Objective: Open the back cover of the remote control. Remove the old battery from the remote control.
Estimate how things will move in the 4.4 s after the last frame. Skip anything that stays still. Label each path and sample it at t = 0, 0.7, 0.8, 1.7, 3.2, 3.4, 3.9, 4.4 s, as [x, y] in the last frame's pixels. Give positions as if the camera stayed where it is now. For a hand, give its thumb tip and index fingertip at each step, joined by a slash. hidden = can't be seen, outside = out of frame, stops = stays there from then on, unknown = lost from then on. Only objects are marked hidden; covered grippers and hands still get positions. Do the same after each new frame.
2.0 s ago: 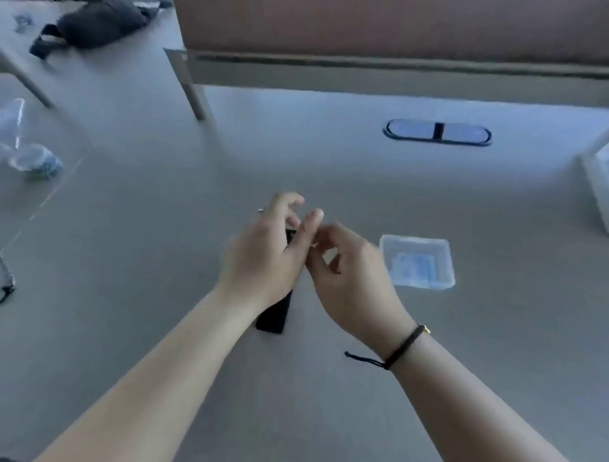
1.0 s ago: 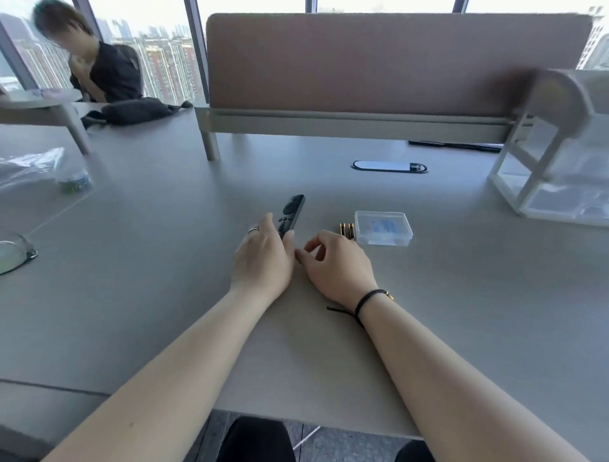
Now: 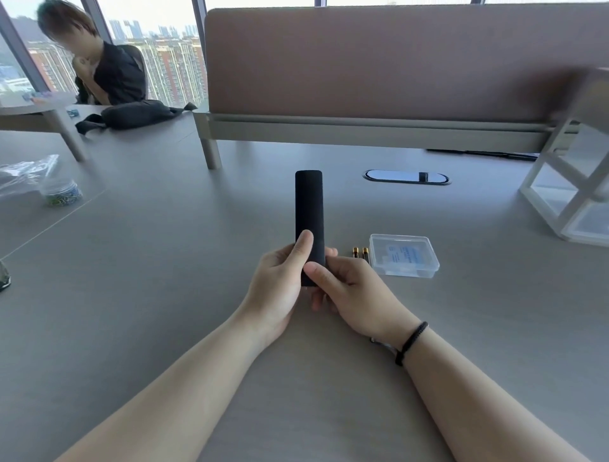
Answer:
black remote control: [310, 228] [308, 233] [309, 233] [282, 217] [309, 229] [310, 229] [316, 233] [310, 225]
black battery cover: [312, 264] [311, 269] [311, 269] [310, 258] [288, 317] stops
left hand: [309, 232]/[336, 257] [308, 244]/[328, 261] [308, 244]/[327, 259] [294, 232]/[307, 224] [304, 231]/[328, 239] [302, 229]/[326, 245] [309, 236]/[324, 253] [303, 235]/[324, 235]
right hand: [309, 263]/[310, 292] [306, 271]/[310, 299] [305, 273]/[313, 300] [314, 271]/[322, 267] [305, 279]/[312, 258] [304, 279]/[308, 253] [303, 283]/[313, 258] [301, 278]/[306, 269]

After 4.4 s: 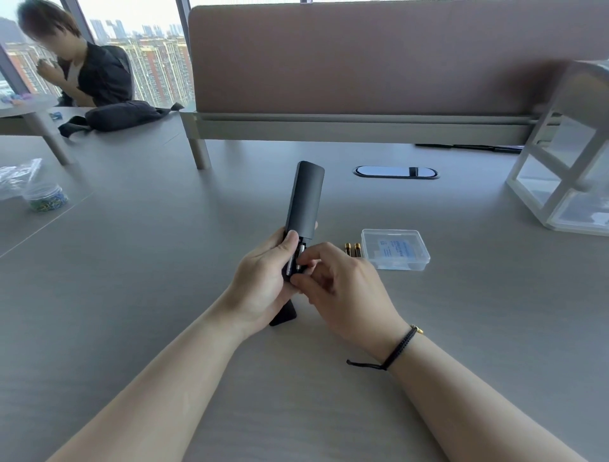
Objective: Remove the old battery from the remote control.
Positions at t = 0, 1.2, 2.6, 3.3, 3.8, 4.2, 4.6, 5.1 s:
black remote control: [302, 221] [299, 232] [285, 222] [294, 219] [283, 220] [283, 221] [291, 224] [301, 229]
purple and silver battery: [301, 255] [295, 261] [296, 262] [316, 259] [315, 293] [315, 290] [316, 299] [316, 299]
left hand: [295, 232]/[317, 232] [291, 228]/[318, 240] [305, 243]/[314, 243] [306, 241]/[317, 247] [290, 234]/[287, 258] [277, 218]/[307, 237] [275, 214]/[320, 240] [290, 222]/[316, 275]
right hand: [294, 275]/[299, 265] [302, 267]/[307, 282] [299, 275]/[301, 262] [308, 263]/[311, 269] [308, 292]/[335, 300] [304, 291]/[338, 300] [308, 264]/[315, 259] [301, 276]/[302, 252]

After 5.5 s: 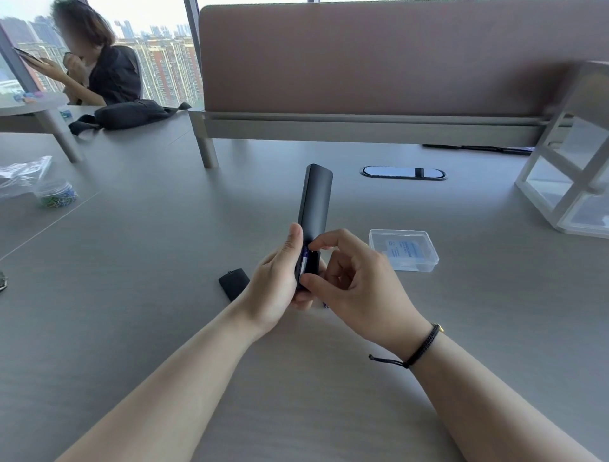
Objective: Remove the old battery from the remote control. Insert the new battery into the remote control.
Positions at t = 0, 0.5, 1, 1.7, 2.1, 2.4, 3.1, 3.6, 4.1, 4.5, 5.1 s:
black remote control: [313, 228] [321, 237] [310, 226] [279, 217] [303, 230] [299, 228] [288, 221] stops
purple and silver battery: [304, 263] [315, 269] [322, 259] [346, 303] [328, 294] [328, 292] [330, 298] stops
black and gold battery: [357, 251] [357, 251] [357, 251] [357, 251] [357, 251] [357, 251] [349, 258] [342, 269] [338, 236] [339, 242] [335, 247]
left hand: [301, 224]/[322, 275] [314, 236]/[324, 273] [304, 224]/[326, 255] [275, 215]/[301, 233] [301, 227]/[321, 250] [294, 223]/[317, 247] [286, 219]/[309, 242] [286, 220]/[309, 241] [286, 218]/[308, 240] [287, 218]/[308, 238] [272, 212]/[317, 232]
right hand: [307, 276]/[312, 252] [304, 275]/[325, 265] [327, 246]/[339, 249] [320, 279]/[335, 269] [306, 312]/[316, 299] [302, 305]/[310, 278] [345, 260]/[355, 260] [349, 273]/[356, 281] [347, 245]/[353, 247] [341, 246]/[322, 228] [327, 250]/[331, 237]

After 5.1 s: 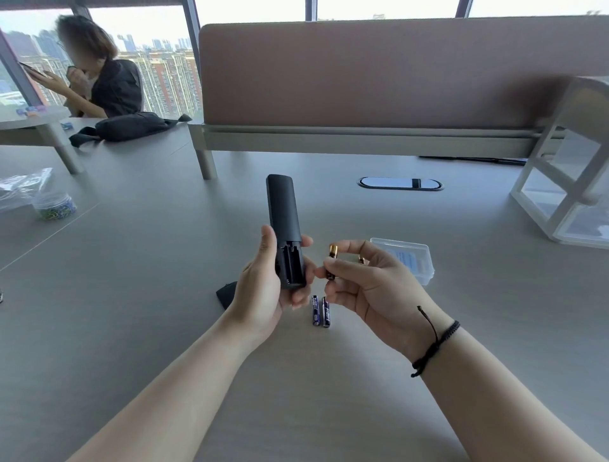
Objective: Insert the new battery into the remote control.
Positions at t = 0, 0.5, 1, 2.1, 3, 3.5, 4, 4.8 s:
black remote control: [286, 231] [300, 236] [305, 241] [283, 234] [290, 237] [286, 231] [288, 232] [292, 236]
black and gold battery: [331, 261] [316, 262] [303, 268] [278, 265] [294, 271] [284, 263] [285, 265] [289, 265]
black and gold battery: [362, 260] [362, 260] [362, 260] [362, 260] [361, 266] [353, 269] [344, 272] [319, 260]
left hand: [269, 225]/[313, 245] [292, 235]/[331, 253] [293, 235]/[330, 272] [290, 238]/[302, 263] [303, 245]/[316, 257] [282, 227]/[312, 258] [278, 224]/[312, 260] [283, 224]/[315, 260]
right hand: [323, 263]/[327, 250] [316, 269]/[324, 256] [299, 284]/[301, 252] [371, 240]/[359, 234] [347, 271]/[362, 280] [350, 272]/[360, 280] [339, 266]/[348, 275] [318, 257]/[330, 251]

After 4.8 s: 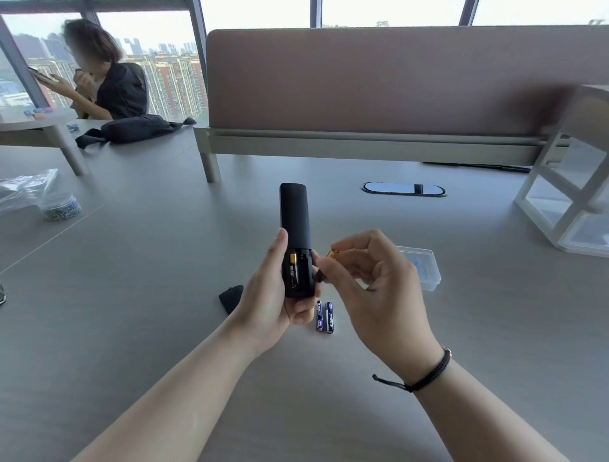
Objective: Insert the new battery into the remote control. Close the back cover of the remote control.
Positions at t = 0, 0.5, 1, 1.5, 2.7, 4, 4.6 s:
black remote control: [297, 241] [298, 243] [298, 239] [306, 239] [215, 217] [220, 225] [279, 234]
black battery cover: [231, 299] [231, 299] [231, 299] [231, 299] hidden [319, 276] [317, 279]
black and gold battery: [294, 271] [295, 269] [296, 277] [297, 278] [227, 248] [241, 245] [295, 262]
black and gold battery: [325, 266] [307, 273] [306, 273] [308, 276] [237, 243] [250, 240] [304, 257]
left hand: [289, 229]/[320, 266] [293, 232]/[323, 266] [307, 242]/[324, 265] [308, 244]/[328, 277] [217, 212]/[248, 229] [211, 221]/[254, 222] [279, 228]/[317, 244]
right hand: [323, 262]/[335, 256] [310, 285]/[319, 292] [299, 294]/[336, 284] [297, 297]/[326, 289] [232, 357]/[225, 316] [318, 285]/[329, 285] [307, 287]/[317, 282]

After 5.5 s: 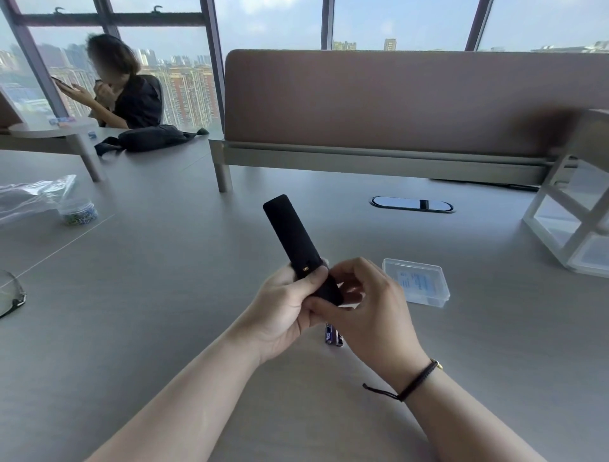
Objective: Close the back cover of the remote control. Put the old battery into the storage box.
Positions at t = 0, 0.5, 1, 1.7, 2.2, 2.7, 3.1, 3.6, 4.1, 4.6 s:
black remote control: [300, 247] [306, 250] [309, 248] [346, 260] [343, 260] [344, 260] [348, 272] [335, 271] [334, 271] [351, 274]
black battery cover: [324, 286] [321, 286] [319, 284] [328, 295] [325, 295] [326, 295] [317, 300] [304, 293] [306, 292] hidden
left hand: [330, 269]/[337, 263] [331, 276]/[337, 259] [330, 277]/[339, 266] [337, 275]/[353, 283] [336, 276]/[347, 288] [337, 275]/[343, 290] [339, 282]/[341, 299] [301, 243]/[310, 286] [307, 243]/[304, 293] [349, 290]/[355, 305]
right hand: [311, 301]/[330, 282] [311, 306]/[327, 278] [320, 296]/[332, 281] [345, 266]/[338, 277] [339, 266]/[333, 278] [344, 263]/[341, 241] [358, 254]/[372, 220] [346, 263]/[364, 221] [343, 268]/[363, 222] [374, 239]/[368, 240]

